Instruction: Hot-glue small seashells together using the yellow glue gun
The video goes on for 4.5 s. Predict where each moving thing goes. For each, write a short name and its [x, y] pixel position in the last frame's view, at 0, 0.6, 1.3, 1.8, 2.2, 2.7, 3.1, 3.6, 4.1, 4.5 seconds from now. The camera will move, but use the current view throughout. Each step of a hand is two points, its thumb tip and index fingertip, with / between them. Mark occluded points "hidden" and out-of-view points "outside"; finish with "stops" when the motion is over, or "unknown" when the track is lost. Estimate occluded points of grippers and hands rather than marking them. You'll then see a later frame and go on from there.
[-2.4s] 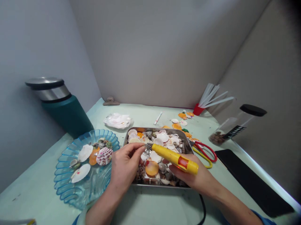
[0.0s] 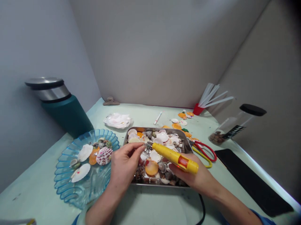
yellow hot glue gun: [174, 157] [173, 158] [173, 159] [173, 160] [173, 160] [173, 161] [173, 159] [172, 161] [172, 164] [171, 164]
right hand: [170, 166]/[174, 171] [170, 168]/[174, 172] [170, 169]/[174, 173] [171, 169]/[174, 173] [172, 170]/[173, 172] [171, 169]/[174, 173] [171, 168]/[174, 171] [170, 168]/[174, 174] [170, 168]/[168, 170] [170, 168]/[165, 166]

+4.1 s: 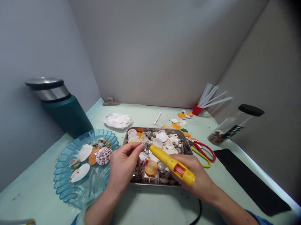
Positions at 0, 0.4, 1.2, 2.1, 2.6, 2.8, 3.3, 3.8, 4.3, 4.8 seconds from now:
yellow hot glue gun: [171, 164] [171, 164] [170, 164] [182, 132] [186, 133] [185, 129] [185, 132] [173, 149] [177, 162] [173, 163]
right hand: [169, 168]/[167, 170] [169, 168]/[164, 166] [169, 169]/[163, 165] [178, 139]/[179, 139] [181, 141]/[193, 152] [177, 134]/[186, 146] [178, 137]/[186, 150] [183, 155]/[177, 150] [178, 166]/[173, 157] [174, 167]/[171, 162]

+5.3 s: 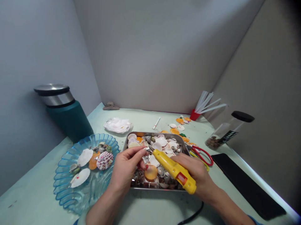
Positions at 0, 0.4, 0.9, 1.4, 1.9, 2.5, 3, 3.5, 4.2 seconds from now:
yellow hot glue gun: [173, 169] [174, 170] [174, 170] [174, 172] [174, 172] [178, 169] [178, 167] [179, 164] [178, 146]
right hand: [173, 173]/[170, 167] [173, 173]/[169, 167] [173, 174]/[170, 167] [172, 175]/[170, 167] [174, 178]/[170, 168] [176, 174]/[172, 170] [174, 174]/[173, 171] [175, 170]/[174, 168] [168, 158]/[167, 154]

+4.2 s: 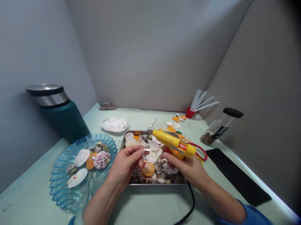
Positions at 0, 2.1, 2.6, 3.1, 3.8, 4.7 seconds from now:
yellow hot glue gun: [173, 142] [169, 140] [167, 156] [170, 157] stops
small white seashell piece: [147, 150] [150, 150] [141, 147] stops
left hand: [146, 150]/[146, 150] [150, 153]/[147, 152] [143, 146]/[139, 147] stops
right hand: [164, 154]/[163, 150] [155, 150]/[157, 145] [164, 165]/[168, 167] [166, 164]/[167, 166] [166, 165]/[166, 167] [166, 164]/[169, 169]

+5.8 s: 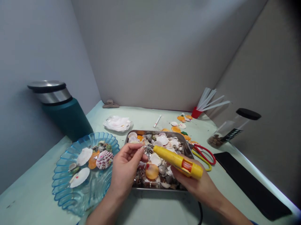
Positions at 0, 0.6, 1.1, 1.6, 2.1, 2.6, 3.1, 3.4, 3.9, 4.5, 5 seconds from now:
yellow hot glue gun: [176, 161] [175, 162] [176, 161] [177, 161] [175, 163] [175, 164] [175, 163] [175, 163] [174, 165] [173, 165] [178, 140]
right hand: [173, 169]/[173, 171] [172, 169]/[176, 174] [173, 170]/[177, 175] [173, 169]/[178, 175] [172, 171]/[175, 175] [172, 171]/[175, 175] [173, 172]/[175, 174] [173, 171]/[175, 174] [173, 173]/[175, 176] [174, 171]/[172, 171] [189, 150]/[183, 144]

